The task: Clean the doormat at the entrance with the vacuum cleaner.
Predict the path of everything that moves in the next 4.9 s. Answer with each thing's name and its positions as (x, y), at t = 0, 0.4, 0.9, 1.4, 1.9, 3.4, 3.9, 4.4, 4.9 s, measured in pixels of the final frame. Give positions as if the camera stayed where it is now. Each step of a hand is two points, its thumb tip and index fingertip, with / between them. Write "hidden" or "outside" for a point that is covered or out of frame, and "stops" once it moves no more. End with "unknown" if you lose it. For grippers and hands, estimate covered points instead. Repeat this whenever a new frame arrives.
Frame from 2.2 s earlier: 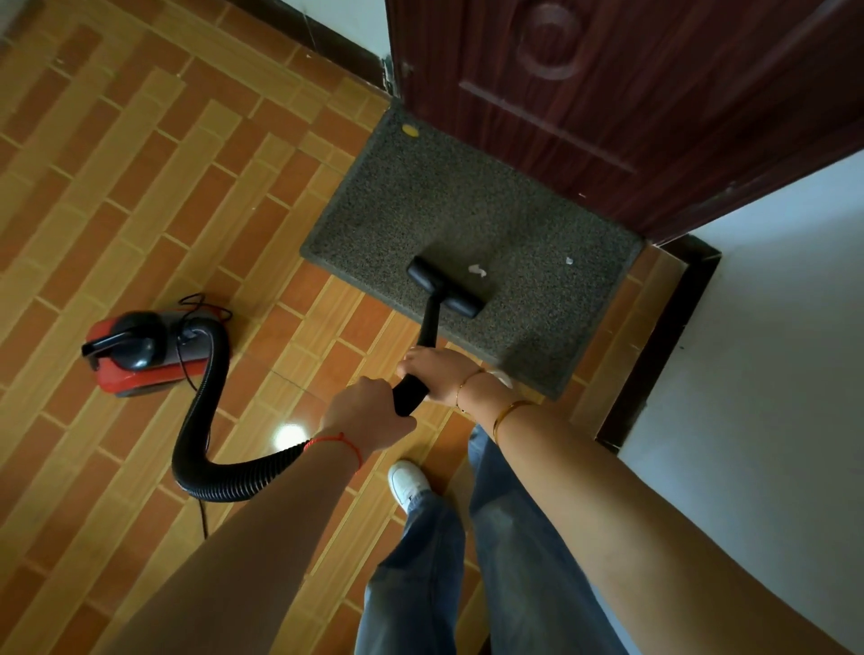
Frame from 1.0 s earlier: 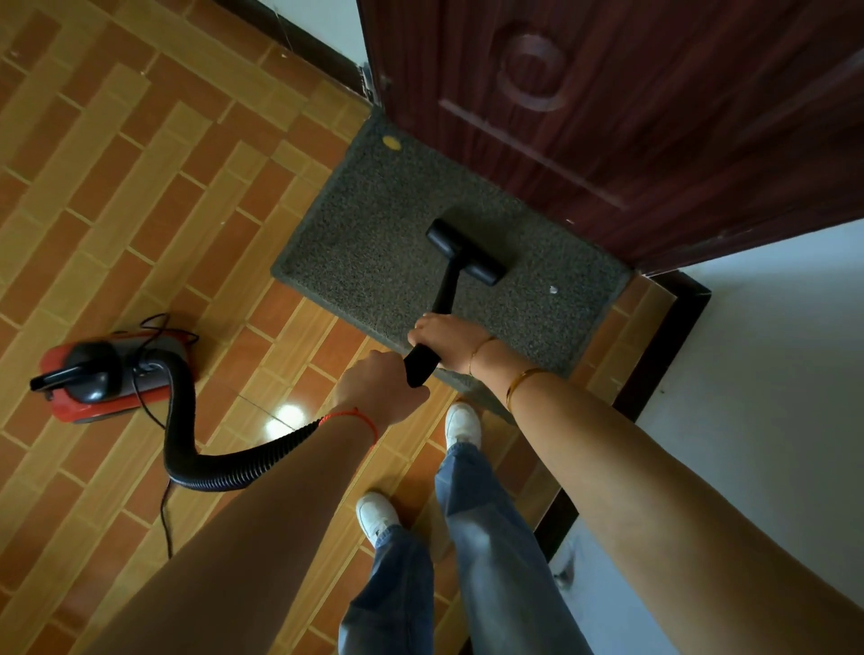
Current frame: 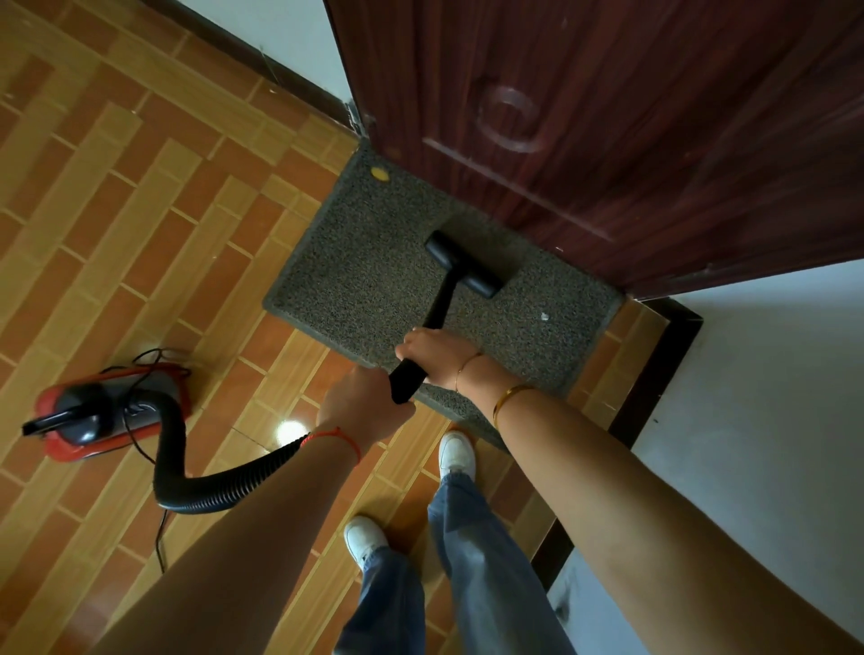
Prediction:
black vacuum wand with floor nozzle and hose: (444, 297) (384, 386) (317, 489) (329, 465) (416, 338) (336, 457) (277, 562) (292, 543) (349, 448)
left hand: (400, 398)/(384, 400) (348, 496)/(329, 496) (274, 611)/(256, 609) (286, 577)/(268, 580) (387, 439)/(374, 441) (296, 577)/(280, 576) outside outside (322, 566)/(307, 567)
right hand: (423, 356)/(407, 354) (372, 446)/(358, 442) (309, 549)/(294, 536) (322, 518)/(309, 513) (410, 394)/(401, 395) (331, 514)/(318, 512) (271, 614)/(257, 604) (297, 593)/(278, 584) (356, 503)/(338, 504)

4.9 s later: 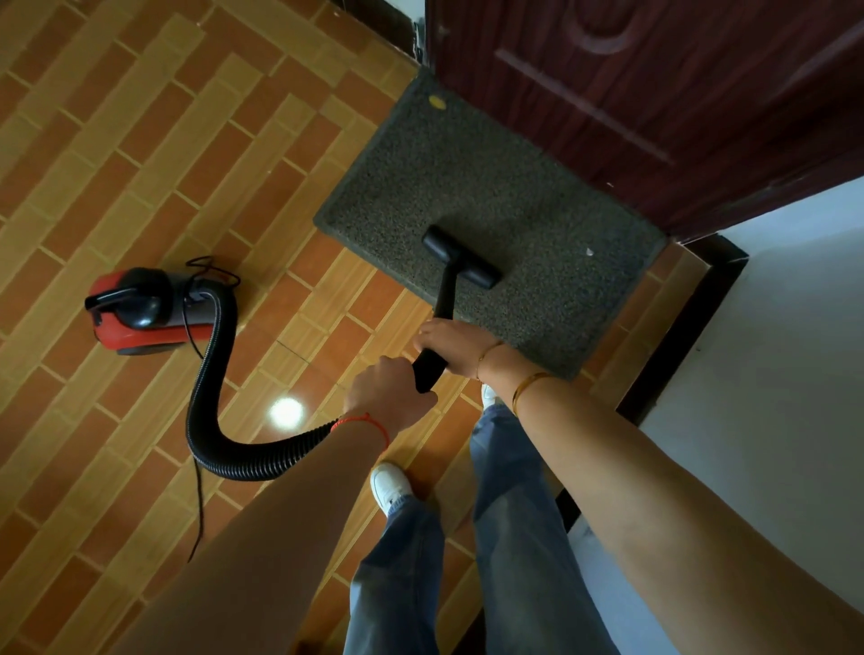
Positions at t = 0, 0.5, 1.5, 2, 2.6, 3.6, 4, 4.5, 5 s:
black vacuum wand with floor nozzle and hose: (447, 290) (519, 174) (483, 157) (391, 236) (379, 246) (476, 47) (470, 50) (436, 118) (403, 228)
left hand: (422, 389)/(407, 391) (502, 264)/(489, 269) (450, 243)/(438, 242) (348, 332)/(331, 334) (336, 347)/(320, 351) (451, 134)/(442, 137) (440, 137)/(431, 145) (409, 206)/(393, 214) (364, 320)/(347, 324)
right hand: (443, 355)/(424, 354) (511, 244)/(494, 244) (463, 222)/(450, 225) (371, 297)/(356, 299) (365, 312)/(344, 316) (459, 119)/(447, 122) (447, 120)/(436, 125) (416, 186)/(406, 191) (379, 290)/(378, 295)

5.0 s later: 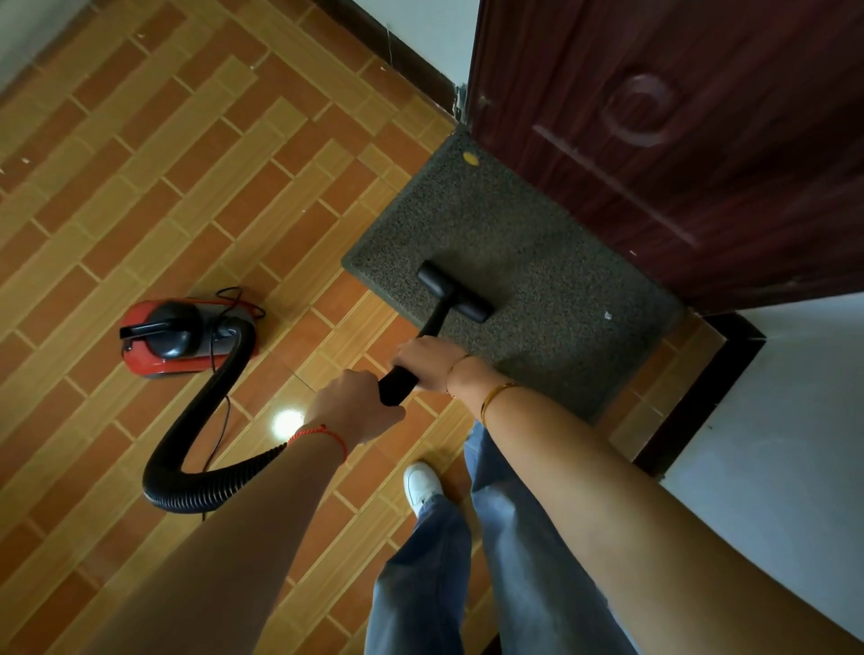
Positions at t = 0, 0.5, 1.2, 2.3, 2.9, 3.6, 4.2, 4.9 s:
black vacuum wand with floor nozzle and hose: (437, 317) (451, 375) (557, 303) (645, 253) (555, 375) (526, 444) (626, 357) (714, 287)
left hand: (394, 407)/(377, 409) (397, 462)/(379, 465) (519, 383)/(504, 384) (618, 326)/(606, 331) (524, 471)/(503, 463) (481, 540)/(464, 534) (593, 443)/(578, 437) (691, 366)/(677, 360)
right hand: (408, 371)/(407, 376) (416, 431)/(410, 424) (528, 355)/(523, 349) (619, 311)/(609, 304) (531, 433)/(523, 424) (493, 501)/(488, 487) (591, 412)/(584, 403) (687, 343)/(678, 338)

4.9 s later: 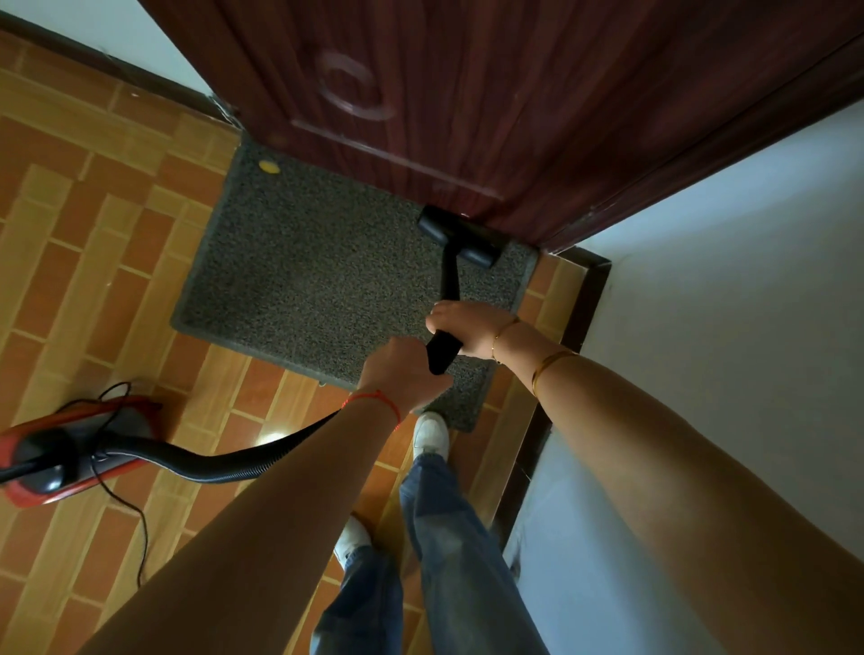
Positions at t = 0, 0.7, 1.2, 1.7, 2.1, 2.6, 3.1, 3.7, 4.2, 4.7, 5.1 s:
black vacuum wand with floor nozzle and hose: (450, 273) (402, 377) (345, 487) (354, 490) (432, 397) (496, 310) (489, 311) (416, 427) (351, 530) (374, 518) (443, 427)
left hand: (440, 372)/(422, 371) (387, 495)/(368, 506) (318, 620)/(298, 631) (324, 625)/(309, 634) (416, 510)/(399, 519) (474, 406)/(456, 405) (465, 410)/(450, 416) (391, 540)/(370, 546) outside (340, 642)/(322, 649) (422, 536)/(404, 544)
right hand: (450, 337)/(440, 334) (400, 441)/(394, 440) (342, 553)/(332, 542) (355, 555)/(340, 543) (430, 453)/(417, 446) (481, 366)/(473, 364) (474, 375)/(467, 370) (404, 487)/(404, 489) (332, 595)/(333, 592) (361, 573)/(360, 576) (435, 479)/(432, 484)

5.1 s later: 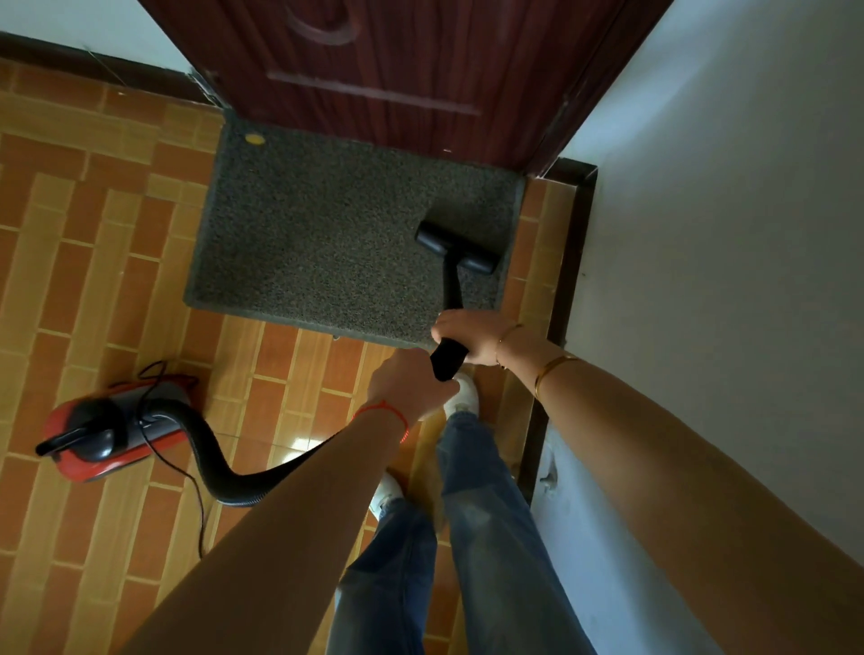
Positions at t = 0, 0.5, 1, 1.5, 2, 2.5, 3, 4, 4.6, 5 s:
black vacuum wand with floor nozzle and hose: (451, 282) (492, 179) (484, 186) (441, 308) (370, 413) (324, 427) (329, 398) (348, 281) (381, 163) (360, 185)
red and black vacuum canister: (115, 429) (115, 429) (115, 429) (115, 429) (115, 429) (115, 429) (115, 429) (36, 411) (77, 350) (54, 361)
left hand: (446, 382)/(429, 390) (476, 268)/(463, 269) (469, 271)/(452, 274) (420, 403)/(402, 400) (329, 524)/(313, 519) (278, 540)/(262, 541) (277, 504)/(262, 506) (342, 378)/(327, 385) (383, 252)/(374, 263) (356, 279)/(347, 286)
right hand: (452, 346)/(450, 347) (483, 242)/(486, 240) (474, 255)/(471, 252) (427, 374)/(430, 372) (349, 476)/(348, 473) (306, 485)/(299, 479) (307, 454)/(302, 453) (359, 345)/(348, 347) (400, 223)/(382, 226) (378, 248)/(362, 249)

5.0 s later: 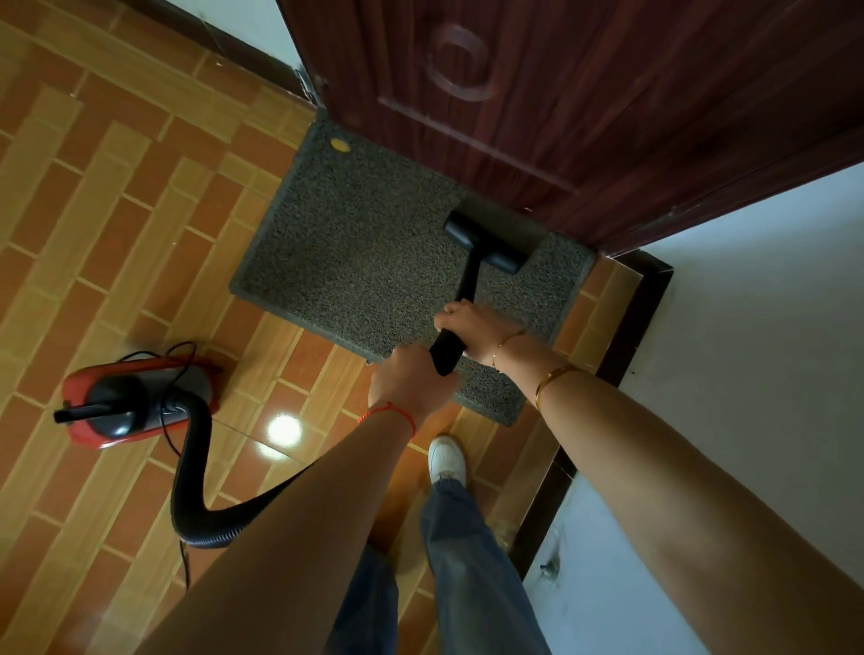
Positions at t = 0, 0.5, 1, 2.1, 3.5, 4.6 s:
black vacuum wand with floor nozzle and hose: (470, 275) (347, 385) (244, 461) (323, 218) (179, 333) (13, 506)
red and black vacuum canister: (135, 401) (47, 478) outside (29, 361) outside outside
left hand: (446, 375)/(434, 379) (309, 499)/(292, 499) (201, 589)/(184, 596) (304, 318)/(297, 329) (134, 442)/(111, 453) outside
right hand: (465, 334)/(449, 331) (343, 436)/(329, 433) (255, 508)/(236, 505) (337, 280)/(321, 282) (187, 385)/(180, 390) (79, 496)/(80, 471)

